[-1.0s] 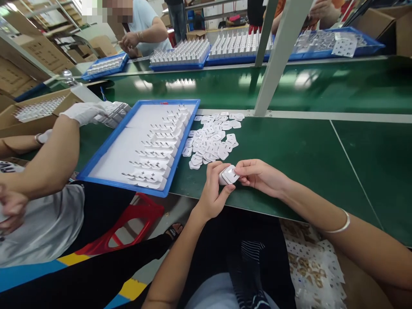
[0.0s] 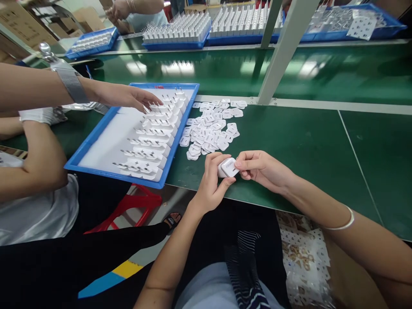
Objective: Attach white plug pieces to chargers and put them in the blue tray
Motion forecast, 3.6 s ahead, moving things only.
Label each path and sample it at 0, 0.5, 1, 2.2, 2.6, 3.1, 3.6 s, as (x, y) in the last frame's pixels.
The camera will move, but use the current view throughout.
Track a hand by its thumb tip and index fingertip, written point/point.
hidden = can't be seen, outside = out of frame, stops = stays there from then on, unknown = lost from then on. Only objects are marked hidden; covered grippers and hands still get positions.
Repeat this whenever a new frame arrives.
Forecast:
white charger: (226, 168) (224, 168) (225, 168) (218, 171) (212, 178) (171, 100) hidden
white square faceplate: (230, 167) (228, 167) (228, 167) (219, 172) (213, 178) (174, 98) hidden
left hand: (235, 179)/(231, 158) (235, 178)/(230, 157) (235, 179)/(231, 157) (226, 185)/(224, 165) (214, 166)/(222, 178) (180, 101)/(171, 86) (172, 85)/(168, 87)
right hand: (233, 169)/(240, 169) (230, 168)/(240, 168) (229, 164)/(240, 169) (235, 148)/(235, 170) (232, 152)/(234, 169) (236, 147)/(236, 163) (228, 152)/(229, 168)

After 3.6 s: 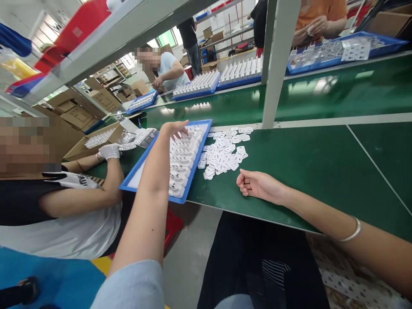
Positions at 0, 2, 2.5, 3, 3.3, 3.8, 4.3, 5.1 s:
white charger: hidden outside outside outside (273, 185) (226, 175) (233, 178) (228, 173)

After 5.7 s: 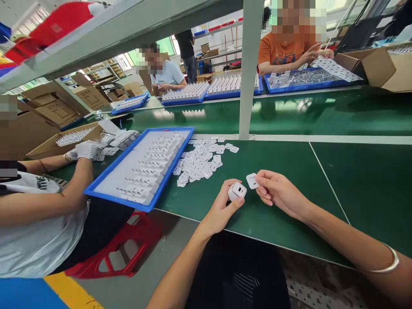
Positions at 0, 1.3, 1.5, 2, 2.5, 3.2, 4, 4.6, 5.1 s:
white charger: (237, 192) (242, 198) (242, 200) (242, 201) (243, 201) (235, 202) (189, 170) hidden hidden
white square faceplate: (252, 181) (246, 197) (247, 199) (246, 201) (246, 202) (235, 202) (191, 167) hidden hidden
left hand: (244, 198)/(242, 187) (250, 204)/(250, 196) (257, 216)/(250, 198) (256, 214)/(251, 198) (257, 216)/(252, 199) (250, 215)/(241, 199) (188, 161)/(194, 162) (178, 128)/(173, 126) (179, 110)/(177, 126)
right hand: (255, 180)/(261, 189) (246, 198)/(257, 200) (247, 200)/(257, 202) (249, 198)/(256, 206) (247, 199)/(258, 202) (263, 171)/(258, 185) (261, 172)/(256, 187) (253, 173)/(251, 187) (265, 157)/(257, 173)

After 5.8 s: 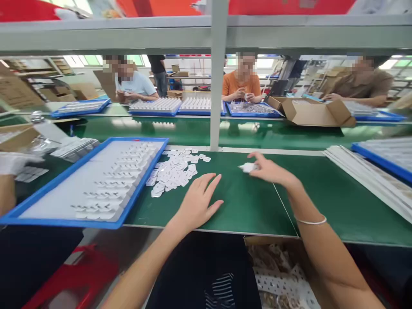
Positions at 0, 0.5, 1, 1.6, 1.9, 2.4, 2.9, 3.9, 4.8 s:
white charger: (249, 167) (200, 188) (197, 188) (204, 187) (205, 189) (207, 190) stops
white square faceplate: (207, 159) (203, 159) (208, 173) (217, 177) (214, 187) stops
left hand: (221, 201)/(223, 181) (209, 189)/(204, 182) (210, 190)/(203, 183) (211, 196)/(207, 174) (213, 198)/(210, 182) stops
right hand: (252, 176)/(249, 162) (200, 159)/(201, 154) (207, 172)/(210, 171) (220, 177)/(223, 180) (217, 185)/(223, 190) (214, 186)/(221, 192) stops

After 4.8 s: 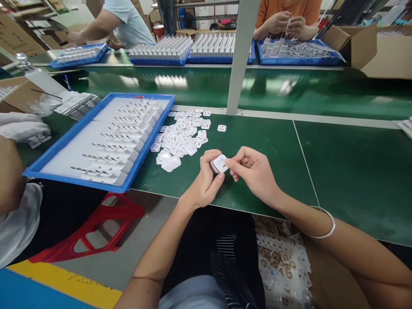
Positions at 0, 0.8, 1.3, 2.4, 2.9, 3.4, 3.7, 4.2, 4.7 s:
white charger: (218, 165) (215, 166) (130, 86) hidden hidden hidden hidden hidden hidden
white charger: hidden hidden hidden hidden outside (272, 170) (205, 174) (192, 167) (187, 165)
left hand: (224, 176)/(222, 158) (222, 176)/(217, 162) (134, 86)/(130, 87) (132, 87)/(127, 108) unknown
right hand: (222, 162)/(236, 167) (239, 138)/(238, 159) (233, 145)/(235, 160) (229, 147)/(230, 159) (318, 134)/(328, 117) unknown

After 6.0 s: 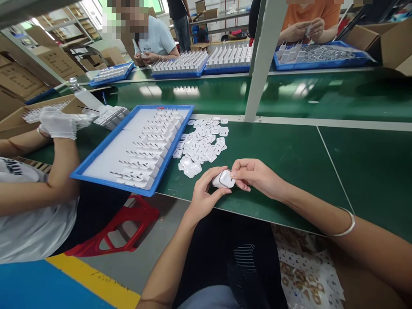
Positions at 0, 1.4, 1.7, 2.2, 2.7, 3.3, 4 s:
white charger: (223, 179) (222, 180) (220, 178) (216, 181) (215, 186) (216, 186) (151, 145)
white square faceplate: (227, 179) (226, 179) (223, 177) (216, 181) (216, 185) (217, 186) (152, 144)
left hand: (232, 191)/(228, 170) (232, 191)/(227, 170) (228, 189)/(225, 168) (221, 188)/(221, 174) (223, 192)/(223, 181) (213, 187)/(222, 182) (164, 149)/(150, 132)
right hand: (228, 174)/(236, 179) (225, 176)/(241, 172) (225, 174)/(235, 169) (225, 176)/(226, 179) (225, 184)/(227, 184) (227, 181)/(227, 184) (232, 169)/(231, 172)

